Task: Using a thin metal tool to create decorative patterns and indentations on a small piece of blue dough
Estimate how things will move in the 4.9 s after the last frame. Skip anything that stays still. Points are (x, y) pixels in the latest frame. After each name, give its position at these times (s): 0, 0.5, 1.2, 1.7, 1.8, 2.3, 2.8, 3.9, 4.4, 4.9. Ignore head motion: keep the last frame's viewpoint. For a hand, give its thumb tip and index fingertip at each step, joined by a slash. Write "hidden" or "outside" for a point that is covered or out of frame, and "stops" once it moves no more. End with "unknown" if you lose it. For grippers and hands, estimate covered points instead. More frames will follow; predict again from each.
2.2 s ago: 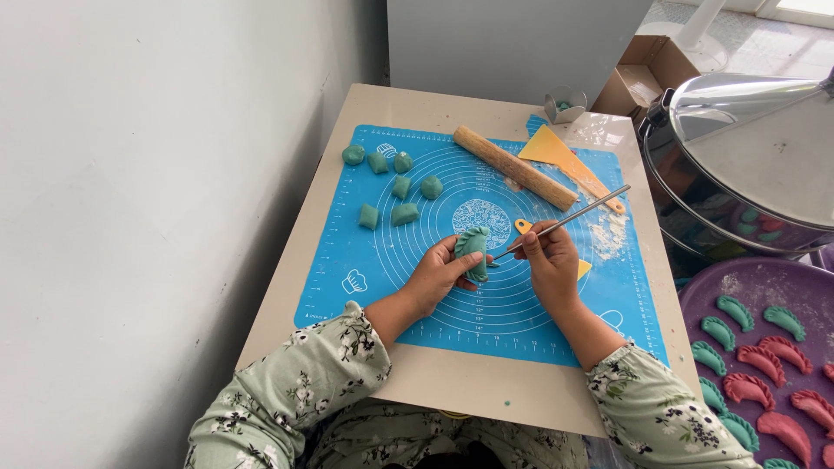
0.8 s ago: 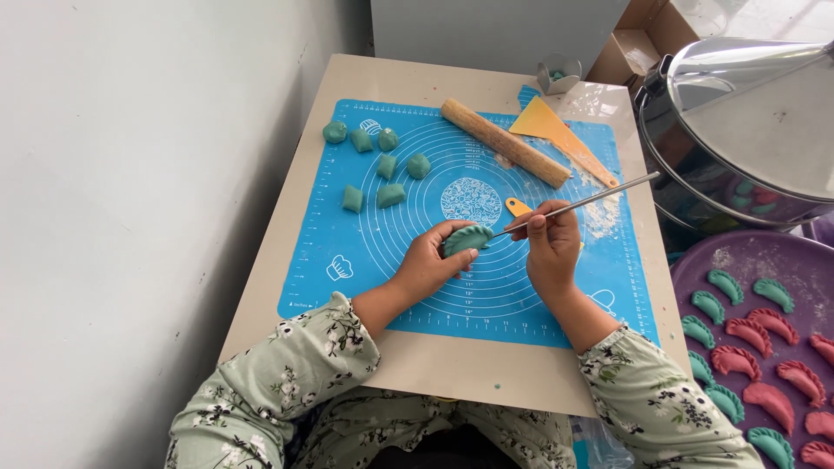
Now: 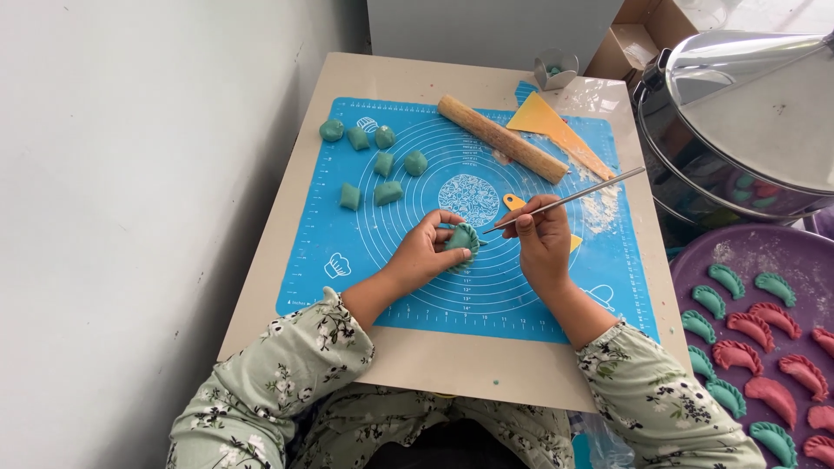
teal crimped dough dumpling: (463, 241) (456, 236) (448, 227) (450, 226) (450, 225) (447, 227) (448, 229) (449, 228) (444, 221) (443, 223)
thin metal stick tool: (563, 201) (560, 201) (555, 215) (550, 210) (550, 209) (547, 207) (547, 205) (548, 209) (549, 216) (546, 217)
left hand: (465, 255)/(463, 223) (466, 252)/(451, 214) (464, 238)/(458, 210) (465, 236)/(467, 208) (465, 237)/(467, 209) (465, 238)/(465, 211) (466, 240)/(468, 213) (466, 241)/(468, 213) (462, 230)/(464, 208) (463, 233)/(463, 210)
right hand: (525, 213)/(523, 211) (522, 215)/(519, 212) (520, 215)/(512, 219) (520, 213)/(511, 218) (520, 212)/(511, 217) (512, 215)/(509, 212) (510, 215)/(508, 217) (505, 217)/(506, 220) (513, 218)/(513, 222) (507, 220)/(509, 222)

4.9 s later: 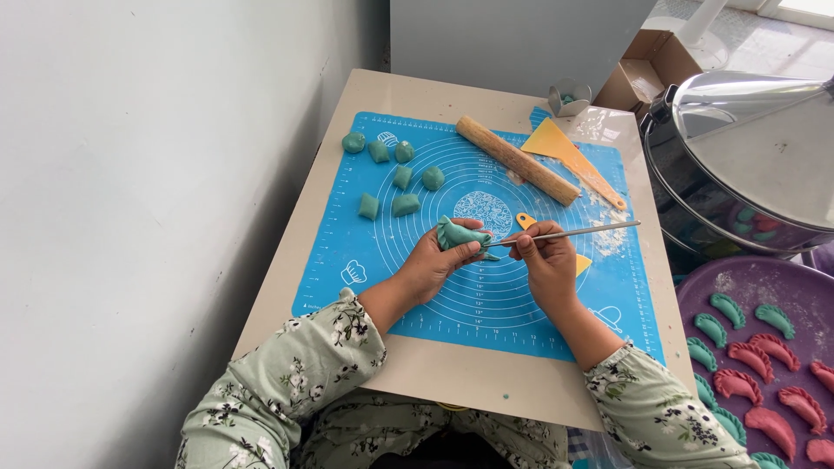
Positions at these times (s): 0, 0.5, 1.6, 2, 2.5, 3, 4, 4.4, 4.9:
teal crimped dough dumpling: (460, 234) (462, 237) (461, 238) (464, 241) (464, 242) (470, 246) (477, 252) stops
right hand: (522, 235)/(523, 237) (521, 234)/(521, 236) (530, 236)/(525, 239) (523, 234)/(520, 239) (518, 234)/(518, 238) (527, 233)/(519, 240) (538, 226)/(526, 233) (531, 226)/(521, 234) (527, 229)/(519, 236)

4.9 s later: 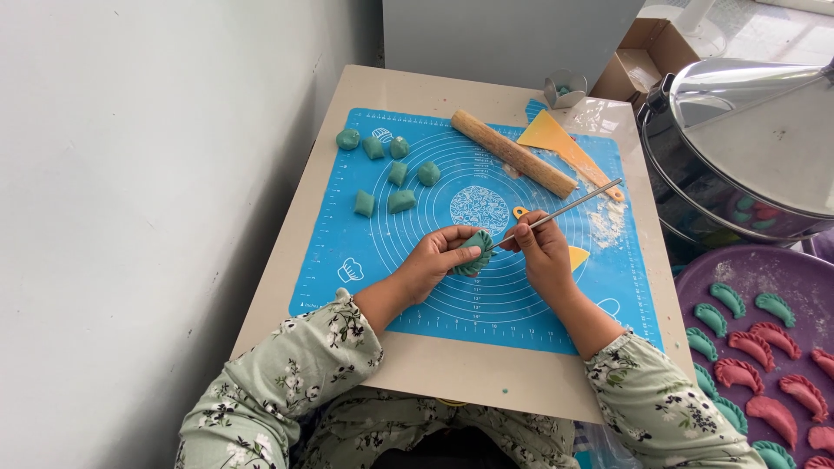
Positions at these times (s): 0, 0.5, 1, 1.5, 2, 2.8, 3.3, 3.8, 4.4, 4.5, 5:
right hand: (522, 223)/(514, 231) (523, 224)/(515, 232) (537, 223)/(525, 230) (529, 225)/(519, 231) (535, 222)/(521, 228) (539, 219)/(526, 229) (521, 225)/(515, 232) stops

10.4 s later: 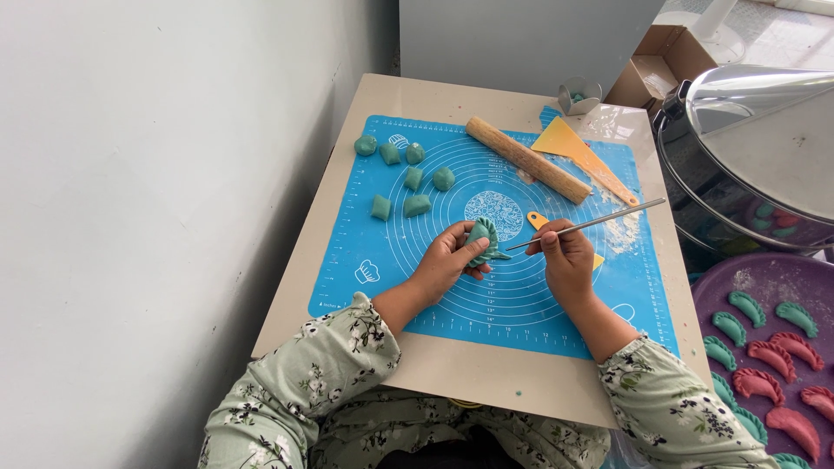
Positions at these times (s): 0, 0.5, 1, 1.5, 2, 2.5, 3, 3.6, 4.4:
right hand: (550, 230)/(532, 236) (550, 229)/(532, 238) (549, 230)/(533, 238) (548, 231)/(531, 238) (539, 230)/(525, 239) (533, 233)/(521, 241) stops

